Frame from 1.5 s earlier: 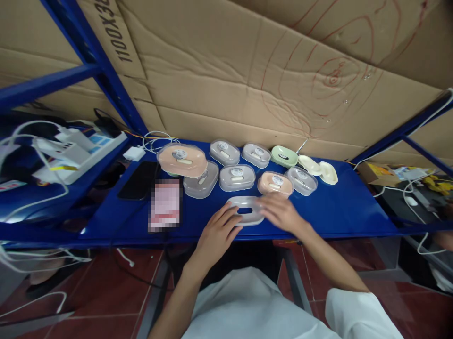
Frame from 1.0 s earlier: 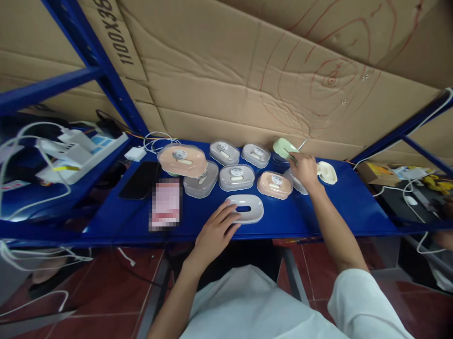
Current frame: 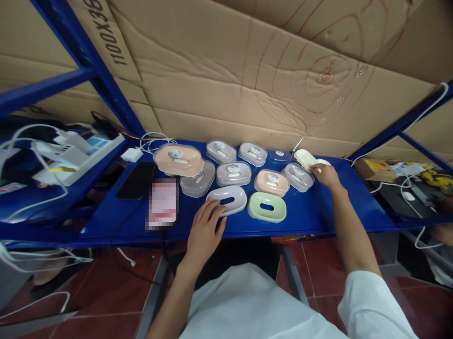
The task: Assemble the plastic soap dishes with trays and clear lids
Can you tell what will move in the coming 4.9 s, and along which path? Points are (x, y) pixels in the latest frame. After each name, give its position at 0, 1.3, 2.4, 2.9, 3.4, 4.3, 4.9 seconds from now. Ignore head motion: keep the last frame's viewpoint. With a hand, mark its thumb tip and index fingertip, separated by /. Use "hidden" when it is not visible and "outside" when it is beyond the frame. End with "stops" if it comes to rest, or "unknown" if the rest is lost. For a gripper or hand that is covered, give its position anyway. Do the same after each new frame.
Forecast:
lavender soap dish: (227, 200) (223, 199) (238, 209) (238, 209) (238, 212) (233, 214) (243, 195)
green soap dish: (267, 207) (267, 207) (296, 200) (318, 202) stops
cream drip tray: (306, 160) (232, 218) hidden hidden hidden hidden hidden
clear lid: hidden (302, 161) (302, 161) (304, 162) (303, 171) (235, 210) (244, 193)
left hand: (223, 219)/(227, 210) (217, 219)/(221, 209) (231, 224)/(235, 219) (231, 224)/(235, 219) (232, 227)/(232, 221) (232, 227)/(229, 203) (230, 223)/(222, 198)
right hand: (313, 169)/(311, 169) (239, 230)/(229, 223) (297, 212)/(296, 204) (311, 167)/(308, 164) (320, 168)/(310, 165) (243, 229)/(232, 213) (252, 208)/(245, 194)

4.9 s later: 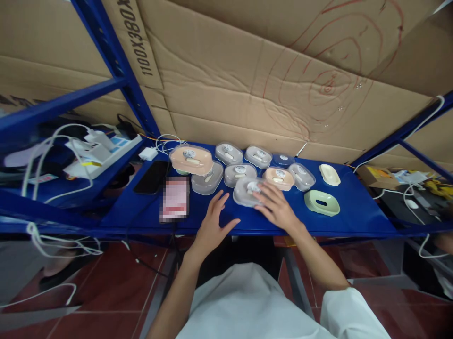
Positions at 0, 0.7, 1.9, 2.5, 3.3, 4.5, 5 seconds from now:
lavender soap dish: (248, 192) (261, 149) stops
green soap dish: (321, 202) (318, 200) (250, 202) (260, 206) (245, 204) (248, 211) (340, 198)
cream drip tray: (329, 174) (329, 174) (284, 210) hidden hidden hidden hidden
clear lid: (250, 189) (261, 146) stops
clear lid: (283, 159) (283, 159) (283, 159) (283, 159) (313, 167) (250, 208) (340, 195)
left hand: (236, 218)/(229, 194) (235, 217)/(237, 206) (243, 218)/(248, 210) (254, 222)/(258, 214) (239, 219)/(241, 213) (243, 225)/(243, 200) (242, 219)/(245, 205)
right hand: (257, 205)/(251, 191) (323, 192)/(324, 185) (289, 231)/(284, 222) (273, 224)/(266, 212) (315, 170)/(320, 170) (252, 229)/(248, 212) (337, 203)/(345, 195)

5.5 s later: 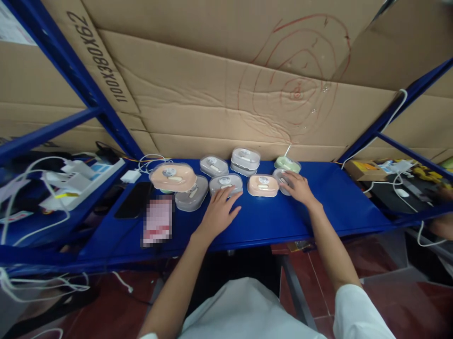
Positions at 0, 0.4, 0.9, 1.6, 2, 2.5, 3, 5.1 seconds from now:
clear lid: (287, 163) (287, 163) (287, 163) (288, 162) (294, 166) (299, 169) hidden (318, 177)
peach soap dish: (263, 186) (264, 187) (265, 190) (271, 188) (271, 190) (269, 189) (267, 189) (262, 190)
lavender soap dish: (284, 181) (280, 179) (277, 176) (269, 173) stops
left hand: (240, 207)/(244, 194) (263, 190)/(265, 181) (269, 203)/(267, 197) (265, 195)/(274, 191) (267, 199)/(273, 196) (271, 203)/(270, 201) (269, 201)/(269, 200) (245, 177)/(240, 174)
right hand: (283, 183)/(281, 174) (279, 170)/(276, 167) (277, 182)/(273, 177) (292, 161)/(288, 155) (296, 168)/(297, 163) (295, 171)/(296, 168) (306, 164)/(304, 168) unknown

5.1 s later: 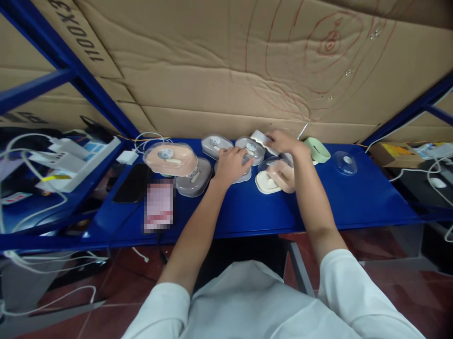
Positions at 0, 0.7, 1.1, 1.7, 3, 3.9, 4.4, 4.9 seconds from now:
lavender soap dish: hidden (260, 138) (269, 127) (306, 148) stops
cream drip tray: hidden (263, 147) (276, 141) stops
lavender soap dish: (216, 146) (216, 146) (216, 146) (216, 146) (216, 146) (216, 146) (199, 147) (208, 142)
clear lid: (216, 143) (216, 143) (216, 143) (216, 143) (216, 143) (216, 143) (217, 118) hidden
left hand: (253, 160)/(247, 156) (250, 160)/(249, 158) (248, 158)/(248, 157) (244, 159)/(247, 155) (244, 174)/(255, 166) (242, 151)/(247, 150) (221, 145)/(212, 131) (213, 141)/(207, 129)

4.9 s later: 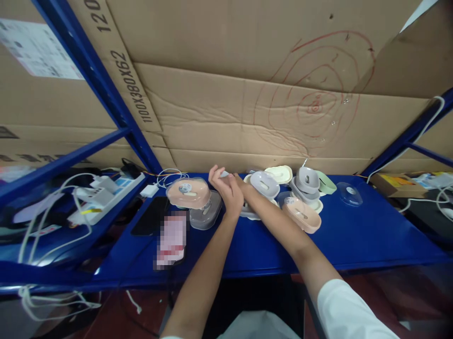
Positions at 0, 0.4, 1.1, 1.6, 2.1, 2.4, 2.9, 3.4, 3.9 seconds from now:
lavender soap dish: (224, 178) (225, 171) (255, 170) stops
peach soap dish: (188, 193) (188, 193) (189, 193) (213, 177) (241, 171) (237, 172) (235, 171) (262, 157) (273, 168)
clear lid: (186, 188) (186, 188) (186, 189) (214, 172) (275, 164) (271, 154) hidden hidden hidden
left hand: (228, 177)/(223, 168) (232, 179)/(228, 169) (214, 211)/(213, 200) (203, 167)/(196, 166) (238, 163)/(224, 160) (233, 164)/(221, 164) (234, 165)/(222, 164) (231, 168)/(209, 166) (221, 171)/(197, 158)
right hand: (217, 189)/(216, 184) (236, 174)/(230, 169) (201, 204)/(195, 177) (224, 181)/(222, 165) (279, 155)/(276, 155) (279, 149)/(275, 146) (247, 174)/(243, 166) (267, 160)/(262, 157) (245, 172)/(236, 170)

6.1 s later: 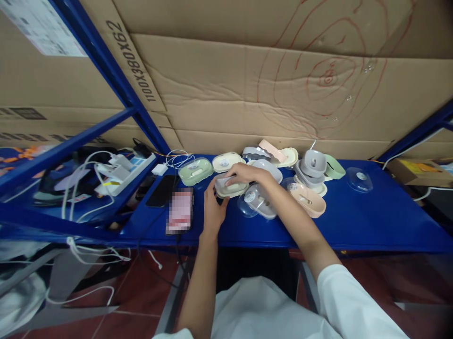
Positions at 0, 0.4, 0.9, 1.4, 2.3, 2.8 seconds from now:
gray soap dish: (230, 184) (255, 155) (288, 141) (287, 150) (285, 166) (285, 166)
green soap dish: (195, 171) (202, 170) (202, 167) (213, 152) (218, 156) (232, 158)
clear lid: (195, 169) (200, 167) (201, 163) (208, 148) (202, 153) (205, 153)
left hand: (228, 197)/(216, 180) (204, 179)/(195, 156) (211, 170)/(194, 157) (218, 151)/(197, 143) (206, 149)/(201, 151) (211, 150)/(200, 149)
right hand: (226, 186)/(223, 186) (263, 161)/(257, 155) (288, 143)/(285, 136) (248, 151)/(242, 140) (226, 177)/(216, 160) (225, 168)/(228, 165)

